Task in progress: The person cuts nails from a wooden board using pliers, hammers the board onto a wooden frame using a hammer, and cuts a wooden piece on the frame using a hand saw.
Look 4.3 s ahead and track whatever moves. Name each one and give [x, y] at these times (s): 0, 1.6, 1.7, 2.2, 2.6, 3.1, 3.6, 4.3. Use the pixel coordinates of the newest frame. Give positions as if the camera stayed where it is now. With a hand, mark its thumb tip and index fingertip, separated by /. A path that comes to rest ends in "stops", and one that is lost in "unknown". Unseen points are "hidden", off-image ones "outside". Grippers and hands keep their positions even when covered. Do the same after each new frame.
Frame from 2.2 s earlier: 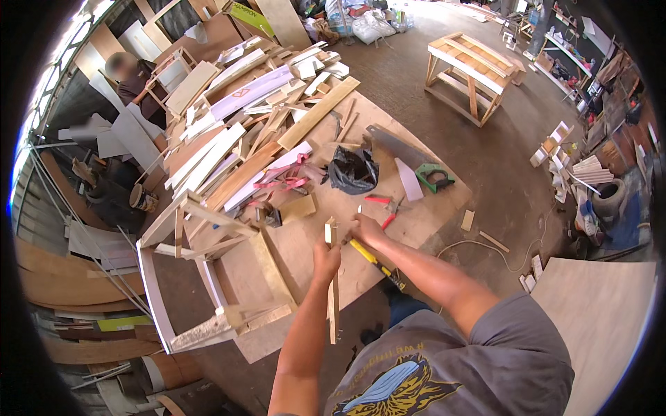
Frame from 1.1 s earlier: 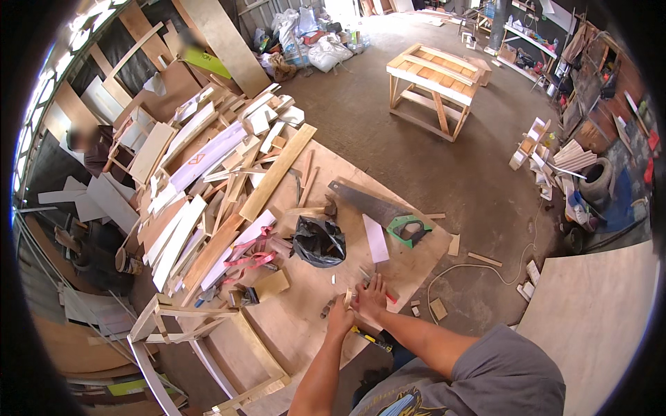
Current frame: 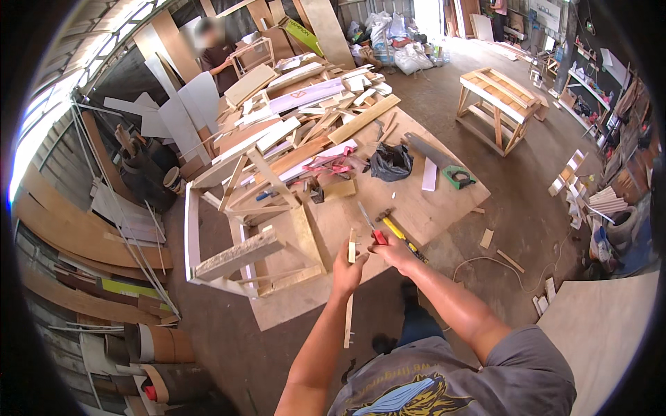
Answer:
light wooden board with nails: [350, 290] [318, 357] [317, 356] [327, 355] [353, 333] [348, 301] [352, 232] [371, 218]
red-handled pliers: [374, 228] [346, 340] [346, 340] [360, 338] [387, 309] [385, 248] [407, 213] [407, 217]
left hand: [366, 256]/[352, 239] [338, 356]/[315, 323] [335, 358]/[315, 325] [343, 357]/[330, 328] [369, 334]/[360, 305] [350, 267]/[346, 261] [388, 209]/[384, 196] [377, 190]/[364, 183]
right hand: [369, 248]/[372, 237] [363, 335]/[366, 320] [360, 336]/[365, 321] [380, 335]/[379, 320] [402, 311]/[401, 296] [392, 264]/[392, 243] [400, 224]/[410, 213] [396, 171]/[393, 166]

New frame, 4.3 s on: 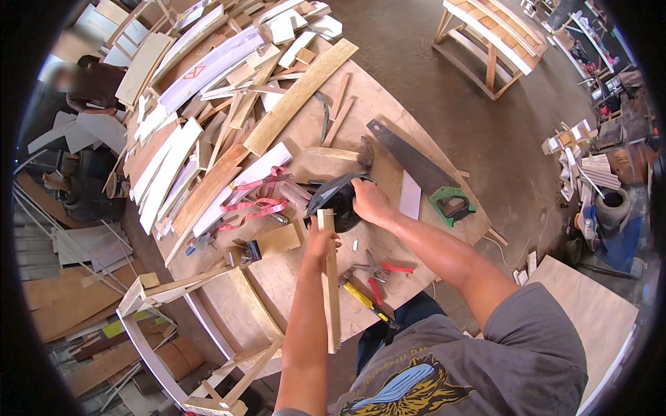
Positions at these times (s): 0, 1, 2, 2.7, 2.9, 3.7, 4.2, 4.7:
light wooden board with nails: [330, 281] [321, 279] [321, 351] [355, 391] [368, 397] outside outside outside
red-handled pliers: [377, 272] [377, 272] [387, 280] [356, 386] [362, 386] outside outside outside
black plastic bag: [337, 201] [320, 199] [323, 208] stops
left hand: [333, 236]/[312, 212] [314, 233]/[305, 221] [327, 337]/[313, 312] [348, 371]/[348, 362] [355, 383]/[354, 372] outside outside outside
right hand: [360, 198]/[354, 186] [331, 198]/[329, 194] [383, 274]/[384, 277] [355, 380]/[348, 377] [361, 393]/[351, 370] outside outside outside

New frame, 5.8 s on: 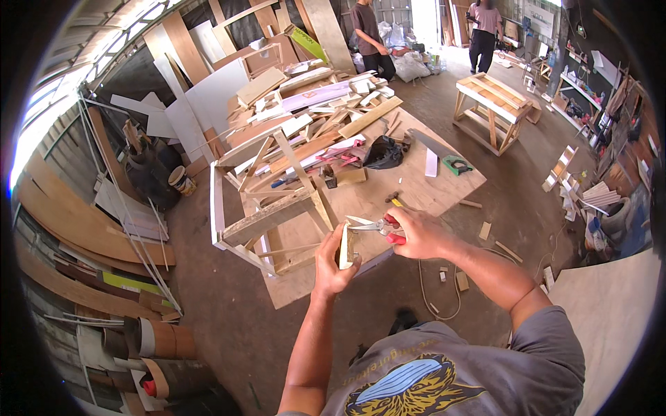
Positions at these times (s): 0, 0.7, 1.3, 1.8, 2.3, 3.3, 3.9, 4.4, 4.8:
light wooden board with nails: [344, 250] [359, 248] [366, 247] [357, 244] [368, 226] [345, 166] [297, 180] [286, 180] [281, 187]
red-handled pliers: [380, 226] [397, 226] [397, 230] [389, 229] [409, 190] [415, 187] stops
left hand: [357, 261]/[345, 223] [370, 263]/[363, 227] [377, 263]/[374, 227] [366, 259]/[364, 229] [371, 192]/[377, 202] [302, 134]/[310, 136] [295, 214]/[274, 184] [269, 144]/[257, 146] [277, 141]/[258, 141]
right hand: [394, 240]/[392, 218] [404, 240]/[407, 223] [405, 242]/[411, 231] [395, 243]/[399, 229] [406, 202]/[417, 191] [346, 149]/[346, 135] [287, 153]/[288, 152] [280, 154]/[284, 153] [277, 155]/[281, 150]

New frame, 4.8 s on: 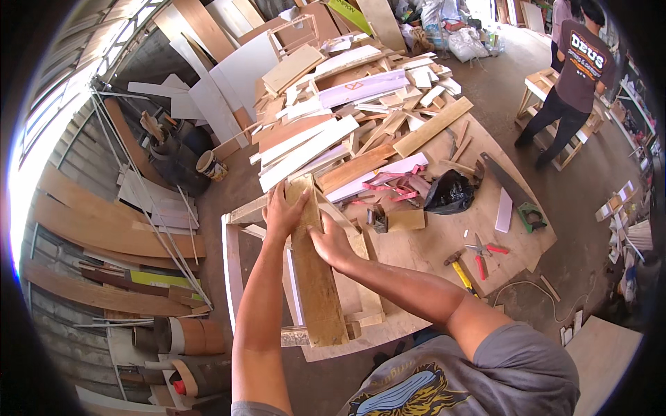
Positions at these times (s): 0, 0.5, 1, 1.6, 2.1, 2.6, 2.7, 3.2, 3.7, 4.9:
light wooden board with nails: [315, 265] [319, 266] [325, 263] [325, 263] [320, 266] [328, 255] [332, 254] [310, 267] [323, 261] [337, 260]
yellow-handled hammer: [463, 276] [463, 276] [463, 276] [463, 276] [463, 276] [463, 276] [463, 276] [463, 275] [413, 207] [317, 152]
left hand: [308, 192]/[282, 183] [301, 191]/[285, 182] [304, 192]/[289, 182] [305, 192]/[288, 181] [305, 184]/[289, 175] [302, 182]/[287, 175] [311, 182]/[297, 172] [296, 201]/[299, 193] [314, 198]/[307, 183] [317, 188]/[297, 179]
right hand: [309, 228]/[314, 210] [311, 226]/[314, 212] [321, 193]/[328, 175] [313, 186]/[320, 169] [343, 342]/[346, 308] [405, 290]/[420, 270] [441, 282]/[460, 269] [463, 283]/[470, 275] [422, 219]/[420, 209] [341, 163]/[323, 140]

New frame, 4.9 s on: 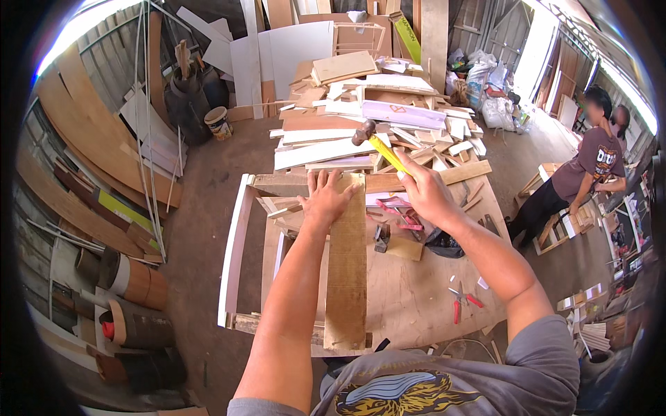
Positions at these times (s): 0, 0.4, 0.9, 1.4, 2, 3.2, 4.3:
yellow-handled hammer: [389, 156] [393, 151] [384, 177] [384, 181] [388, 173] [376, 159] [369, 161]
right hand: [403, 175]/[397, 148] [403, 177]/[397, 152] [398, 191]/[391, 167] [401, 186]/[395, 161] [401, 190]/[393, 167] [382, 187]/[377, 161] [385, 180]/[379, 157]

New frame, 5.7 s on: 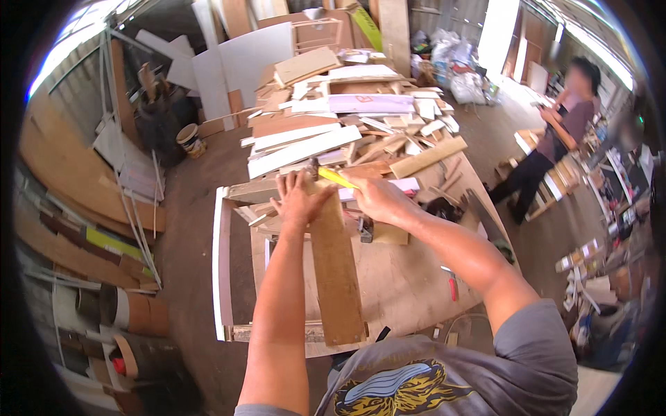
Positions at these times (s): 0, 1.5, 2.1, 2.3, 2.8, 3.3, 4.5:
yellow-handled hammer: [339, 180] [404, 317] [404, 317] [404, 317] [404, 317] [404, 317] hidden
left hand: [334, 195]/[298, 174] [334, 307]/[311, 272] [338, 331]/[317, 287] [338, 329]/[317, 286] [340, 339]/[320, 293] [341, 339]/[322, 294] [334, 327]/[323, 291]
right hand: [353, 192]/[342, 172] [358, 334]/[357, 299] [350, 320]/[352, 288] [351, 318]/[352, 293] [346, 328]/[351, 301] [357, 320]/[351, 300] [362, 322]/[356, 305]

